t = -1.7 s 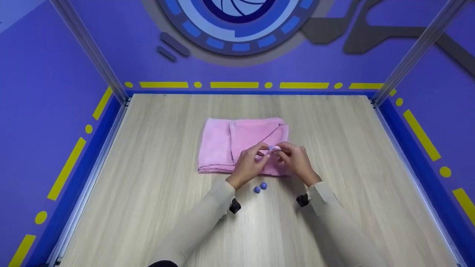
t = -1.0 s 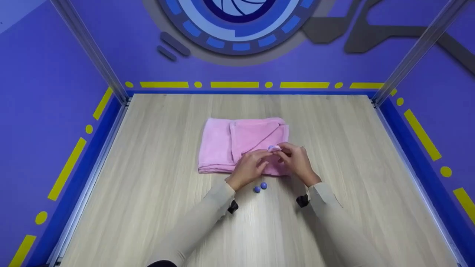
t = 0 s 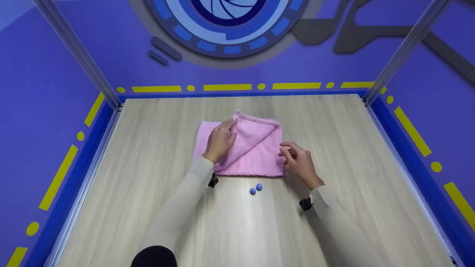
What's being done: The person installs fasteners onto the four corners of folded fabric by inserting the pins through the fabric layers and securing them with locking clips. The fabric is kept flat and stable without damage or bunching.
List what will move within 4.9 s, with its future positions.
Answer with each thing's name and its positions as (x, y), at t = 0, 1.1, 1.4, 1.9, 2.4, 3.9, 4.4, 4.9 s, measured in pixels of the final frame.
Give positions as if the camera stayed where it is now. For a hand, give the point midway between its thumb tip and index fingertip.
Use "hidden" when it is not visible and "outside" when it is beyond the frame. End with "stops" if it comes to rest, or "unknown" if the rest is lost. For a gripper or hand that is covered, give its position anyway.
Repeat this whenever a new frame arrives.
left hand: (239, 130) (233, 137) (230, 135) (223, 140) (220, 146) (259, 162) (275, 182) (277, 186)
right hand: (282, 150) (287, 153) (292, 150) (298, 153) (295, 156) (303, 158) stops

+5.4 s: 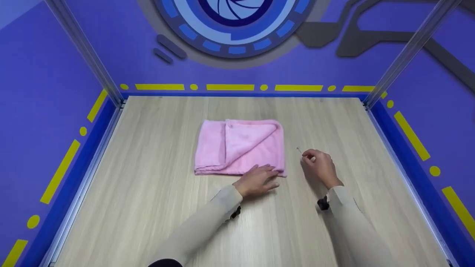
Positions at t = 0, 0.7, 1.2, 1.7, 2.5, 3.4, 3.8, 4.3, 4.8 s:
small fastener pin: (303, 156) (294, 155) (285, 154) (280, 152) (275, 152) (273, 152) (272, 153) stops
left hand: (282, 181) (281, 166) (277, 162) (275, 160) (275, 159) (276, 159) (275, 161) (276, 163) (267, 166)
right hand: (305, 160) (296, 157) (290, 153) (284, 154) (279, 153) (276, 153) (274, 155) stops

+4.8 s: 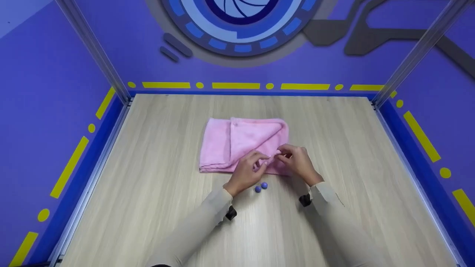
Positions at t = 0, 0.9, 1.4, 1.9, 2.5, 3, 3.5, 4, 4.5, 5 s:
round blue locking clip: (264, 185) (265, 185) (266, 186) (267, 167) (264, 154) stops
left hand: (271, 165) (269, 188) (268, 189) (272, 170) (268, 156) stops

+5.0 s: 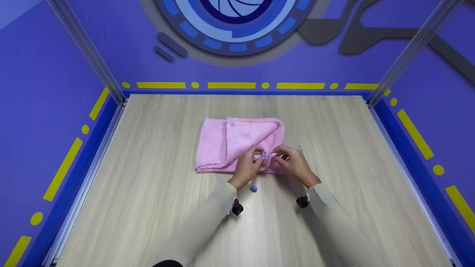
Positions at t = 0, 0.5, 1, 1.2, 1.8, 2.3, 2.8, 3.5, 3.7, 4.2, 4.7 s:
left hand: (266, 157) (267, 153) (270, 155) (270, 156) (271, 163) (272, 164) (269, 157) (248, 127) (240, 123) (230, 127) (231, 132)
right hand: (275, 158) (275, 154) (275, 153) (274, 154) (274, 157) (274, 157) (278, 148) (280, 153) (280, 156) stops

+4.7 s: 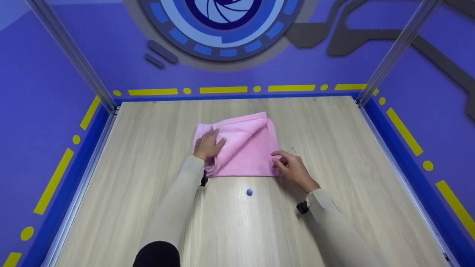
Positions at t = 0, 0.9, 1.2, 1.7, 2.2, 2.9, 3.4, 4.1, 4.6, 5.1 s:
small fastener pin: (293, 149) (293, 149) (293, 149) (294, 148) (294, 148) (300, 151) (307, 154) (299, 155) (280, 155) (268, 153)
left hand: (225, 136) (225, 138) (222, 144) (219, 153) (223, 156) (274, 175) (283, 187) (279, 175) (269, 163) (267, 161)
right hand: (275, 161) (287, 151) (293, 150) (295, 151) (296, 151) (303, 154) (309, 157) (301, 157) (283, 157) (273, 154)

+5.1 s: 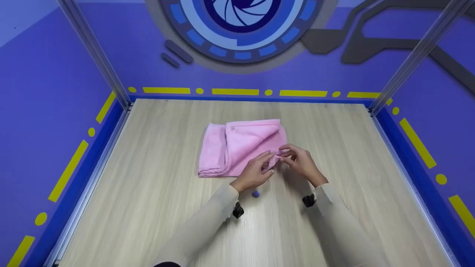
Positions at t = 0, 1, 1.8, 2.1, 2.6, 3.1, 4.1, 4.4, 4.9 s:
round blue locking clip: (255, 194) (255, 194) (255, 194) (256, 194) (257, 187) (266, 158) stops
left hand: (276, 164) (278, 166) (263, 189) (260, 197) (261, 190) (270, 161) stops

